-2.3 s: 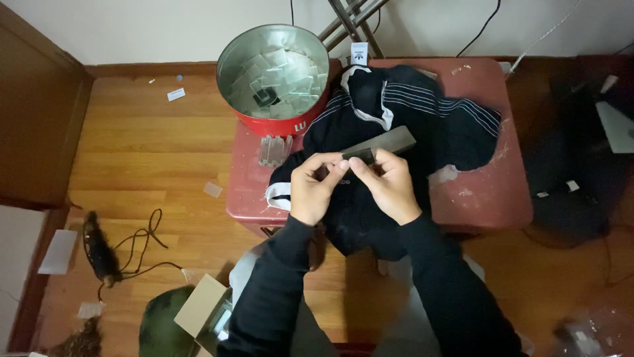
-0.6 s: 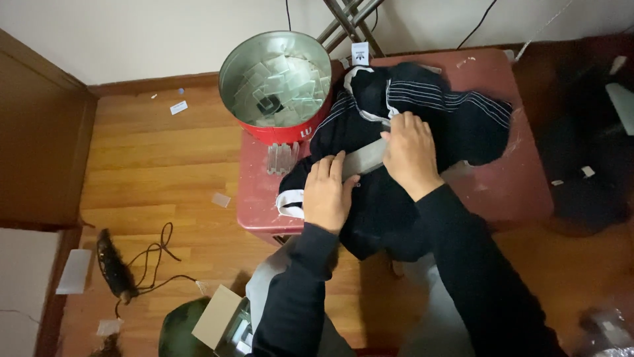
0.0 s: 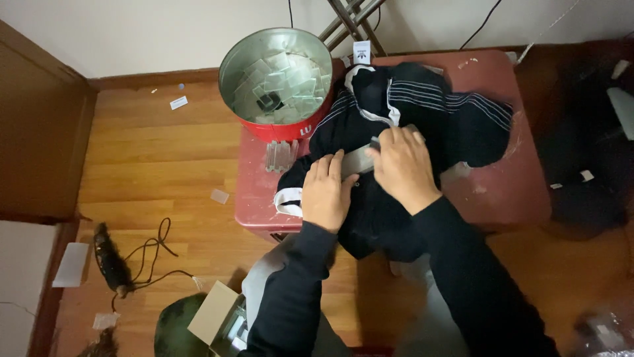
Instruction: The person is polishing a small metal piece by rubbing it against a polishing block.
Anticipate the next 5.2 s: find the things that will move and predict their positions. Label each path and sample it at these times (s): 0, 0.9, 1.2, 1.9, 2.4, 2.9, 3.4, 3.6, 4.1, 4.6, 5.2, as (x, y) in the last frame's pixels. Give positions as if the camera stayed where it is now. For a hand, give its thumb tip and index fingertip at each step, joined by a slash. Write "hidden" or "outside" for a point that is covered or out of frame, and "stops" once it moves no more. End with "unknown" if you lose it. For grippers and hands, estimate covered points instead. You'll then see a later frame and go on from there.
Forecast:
small dark square metal piece: (375, 143) (381, 130) (382, 129) (372, 136) (359, 151) (370, 137) (352, 154) (351, 154) (356, 145) (349, 158) (348, 162)
left hand: (360, 177)/(341, 150) (361, 177)/(342, 149) (361, 178)/(341, 150) (361, 182)/(342, 150) (359, 181)/(340, 150) (361, 181)/(342, 150) (353, 183)/(340, 152) stops
right hand: (367, 153)/(384, 144) (370, 137)/(389, 130) (370, 135)/(389, 132) (360, 141)/(378, 142) (348, 157)/(366, 155) (362, 142)/(376, 138) (346, 160)/(358, 157) (347, 161)/(358, 157) (348, 151)/(362, 150) (349, 165)/(357, 160) (347, 169)/(356, 165)

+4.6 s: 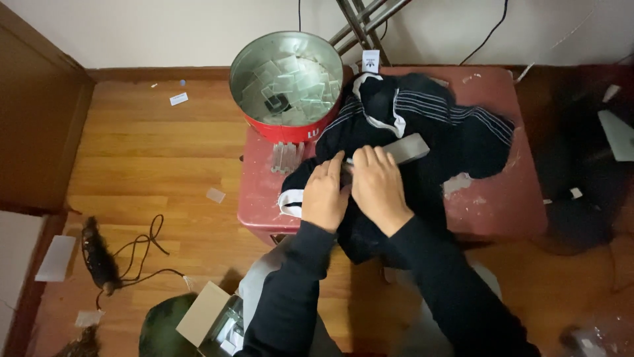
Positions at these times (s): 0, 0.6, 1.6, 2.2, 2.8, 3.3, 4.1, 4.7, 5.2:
small dark square metal piece: (351, 162) (349, 166) (364, 158) (356, 166) (381, 160) (389, 171) (387, 174) (380, 178) (376, 183)
left hand: (349, 190)/(342, 152) (350, 190)/(342, 152) (359, 199)/(342, 157) (353, 203)/(341, 161) (361, 199)/(342, 158) (370, 179)/(363, 164) (386, 188)/(372, 160) (379, 182)/(367, 160) (355, 172)/(352, 156)
right hand: (349, 169)/(359, 165) (348, 173)/(357, 170) (353, 161)/(369, 162) (348, 171)/(362, 168) (367, 161)/(373, 165) (399, 152)/(393, 177) (393, 157)/(387, 179) (387, 163)/(376, 176) (383, 166)/(376, 183)

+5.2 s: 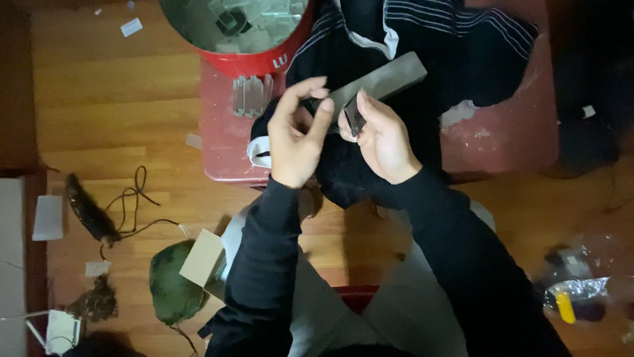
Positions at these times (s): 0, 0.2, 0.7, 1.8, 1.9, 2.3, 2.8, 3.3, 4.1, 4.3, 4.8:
small dark square metal piece: (354, 115) (353, 115) (355, 115) (345, 103) (347, 102) (342, 103) (336, 104) (338, 93) (370, 72) (363, 81) (347, 98)
left hand: (328, 102)/(321, 80) (341, 113)/(334, 90) (325, 99)/(326, 83) (341, 101)/(334, 85) (350, 107)/(336, 86) (356, 121)/(343, 85) (322, 92)/(320, 77) (309, 84)/(310, 67) (337, 105)/(337, 79) (336, 106)/(336, 79) (345, 112)/(338, 79)
right hand: (362, 91)/(354, 115) (362, 90)/(352, 115) (361, 87)/(354, 114) (360, 89)/(348, 109) (363, 84)/(354, 112) (354, 82)/(361, 117) (348, 87)/(351, 129) (347, 88)/(349, 122) (390, 68)/(358, 105) (384, 72)/(355, 108) (373, 89)/(352, 123)

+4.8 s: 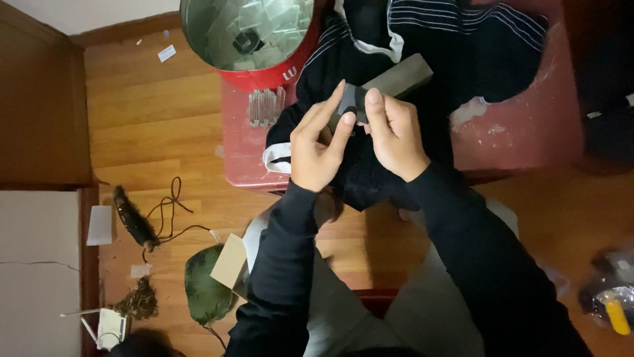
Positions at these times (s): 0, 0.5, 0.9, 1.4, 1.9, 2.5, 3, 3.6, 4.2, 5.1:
small dark square metal piece: (354, 103) (347, 111) (338, 109) (333, 101) (348, 94) (358, 103) (351, 96) (349, 104) (352, 97) (368, 95)
left hand: (352, 117)/(343, 86) (342, 114)/(332, 90) (331, 112)/(317, 85) (324, 109)/(313, 87) (327, 110)/(329, 100) (361, 124)/(352, 110) (353, 116)/(340, 86) (337, 111)/(333, 101) (357, 119)/(336, 89) (319, 108)/(310, 86)
right hand: (376, 92)/(361, 126) (374, 89)/(359, 135) (352, 105)/(357, 140) (345, 114)/(355, 128) (366, 94)/(362, 107) (364, 95)/(351, 96) (359, 100)/(355, 89) (361, 97)/(356, 91) (366, 91)/(360, 86) (348, 108)/(377, 70)

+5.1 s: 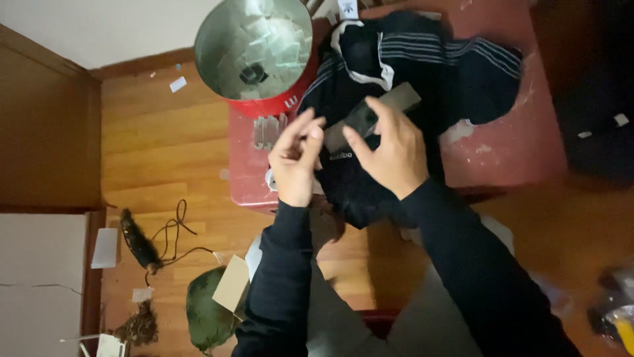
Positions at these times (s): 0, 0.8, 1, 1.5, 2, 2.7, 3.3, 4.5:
small dark square metal piece: (361, 120) (390, 118) (387, 113) (382, 109) (377, 121) (378, 120) (386, 119) (389, 103)
left hand: (317, 131)/(308, 112) (347, 143)/(324, 116) (350, 144)/(327, 118) (351, 145)/(332, 122) (335, 134)/(320, 113) (352, 137)/(347, 124) (356, 145)/(330, 114) (241, 136)/(305, 97)
right hand: (344, 131)/(368, 98) (366, 126)/(393, 109) (367, 120)/(393, 104) (362, 114)/(383, 97) (359, 128)/(381, 110) (359, 128)/(384, 104) (369, 129)/(389, 105) (371, 112)/(394, 89)

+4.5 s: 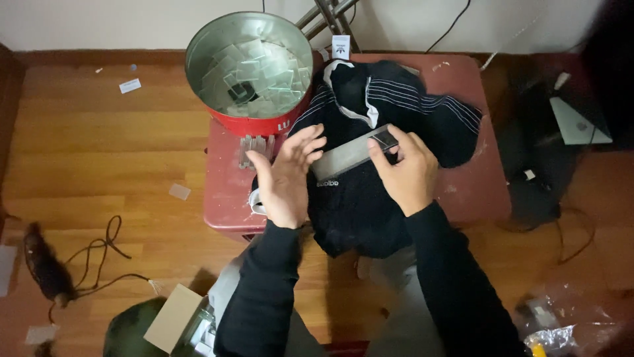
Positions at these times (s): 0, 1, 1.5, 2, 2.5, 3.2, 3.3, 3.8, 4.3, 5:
small dark square metal piece: (383, 140) (375, 149) (370, 149) (366, 150) (372, 147) (372, 144) (377, 136) (367, 152) (368, 151) (366, 156)
left hand: (247, 156)/(314, 125) (353, 176)/(337, 132) (356, 180)/(338, 129) (356, 175)/(342, 132) (348, 172)/(338, 136) (340, 170)/(331, 142) stops
right hand: (366, 146)/(388, 128) (361, 154)/(378, 140) (358, 154)/(374, 137) (354, 160)/(369, 139) (360, 151)/(377, 138) (358, 144)/(378, 139) (364, 134)/(383, 132) (355, 153)/(375, 152) stops

